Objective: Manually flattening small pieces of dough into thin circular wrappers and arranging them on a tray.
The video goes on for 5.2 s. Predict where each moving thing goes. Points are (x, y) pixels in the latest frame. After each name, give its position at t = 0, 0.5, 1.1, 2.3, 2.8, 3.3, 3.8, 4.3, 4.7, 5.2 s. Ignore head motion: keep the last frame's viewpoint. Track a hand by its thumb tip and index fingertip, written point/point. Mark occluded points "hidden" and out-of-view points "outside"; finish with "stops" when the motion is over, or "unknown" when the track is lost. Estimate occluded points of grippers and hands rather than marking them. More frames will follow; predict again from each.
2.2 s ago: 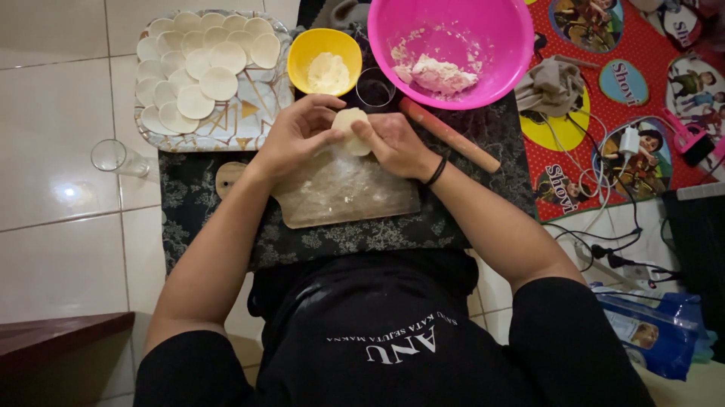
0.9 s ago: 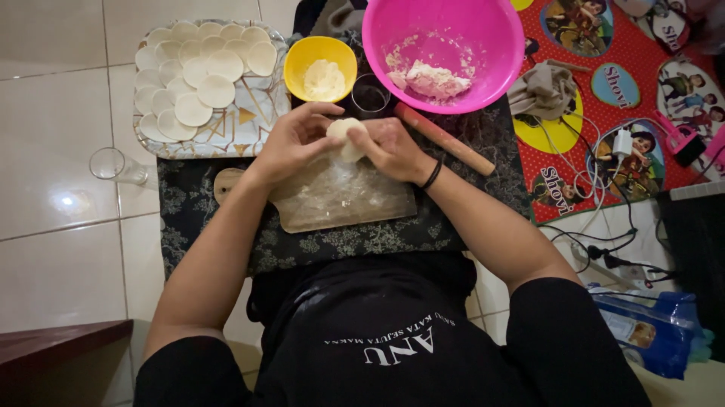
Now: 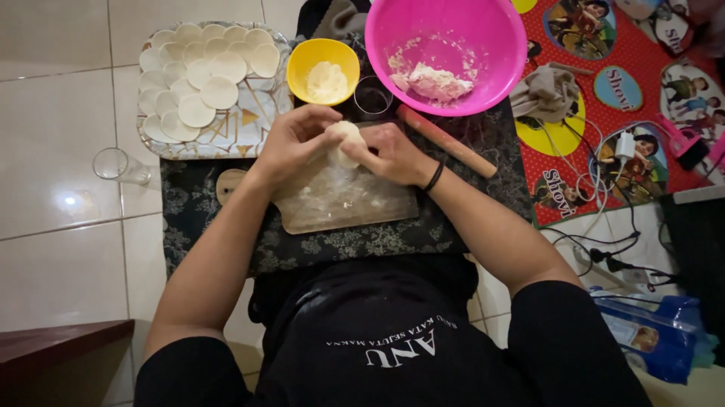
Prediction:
left hand: (347, 141)/(343, 118) (347, 140)/(343, 123) (348, 146)/(345, 108) (349, 146)/(349, 109) (349, 137)/(342, 99) (351, 145)/(344, 93) (345, 135)/(340, 96) (351, 128)/(347, 123) (345, 126)/(342, 127) (348, 131)/(345, 131)
right hand: (346, 142)/(365, 161) (344, 136)/(365, 161) (355, 128)/(366, 156) (358, 130)/(358, 149) (351, 130)/(366, 153) (348, 132)/(371, 156) (350, 136)/(372, 156) (350, 127)/(371, 155) (341, 139)/(365, 153) (338, 146)/(360, 159)

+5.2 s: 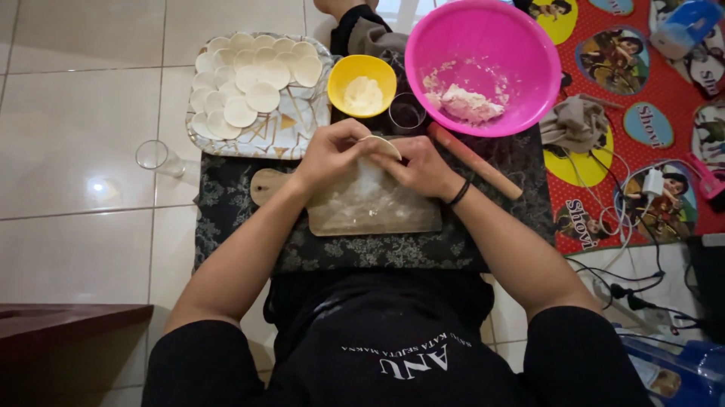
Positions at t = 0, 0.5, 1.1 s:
round dough wrapper: (379, 147) (387, 134) (376, 138)
left hand: (381, 144)/(378, 144) (383, 142)/(380, 130) (367, 123)/(369, 123)
right hand: (371, 157)/(390, 172) (373, 153)/(389, 161) (379, 144)/(392, 160)

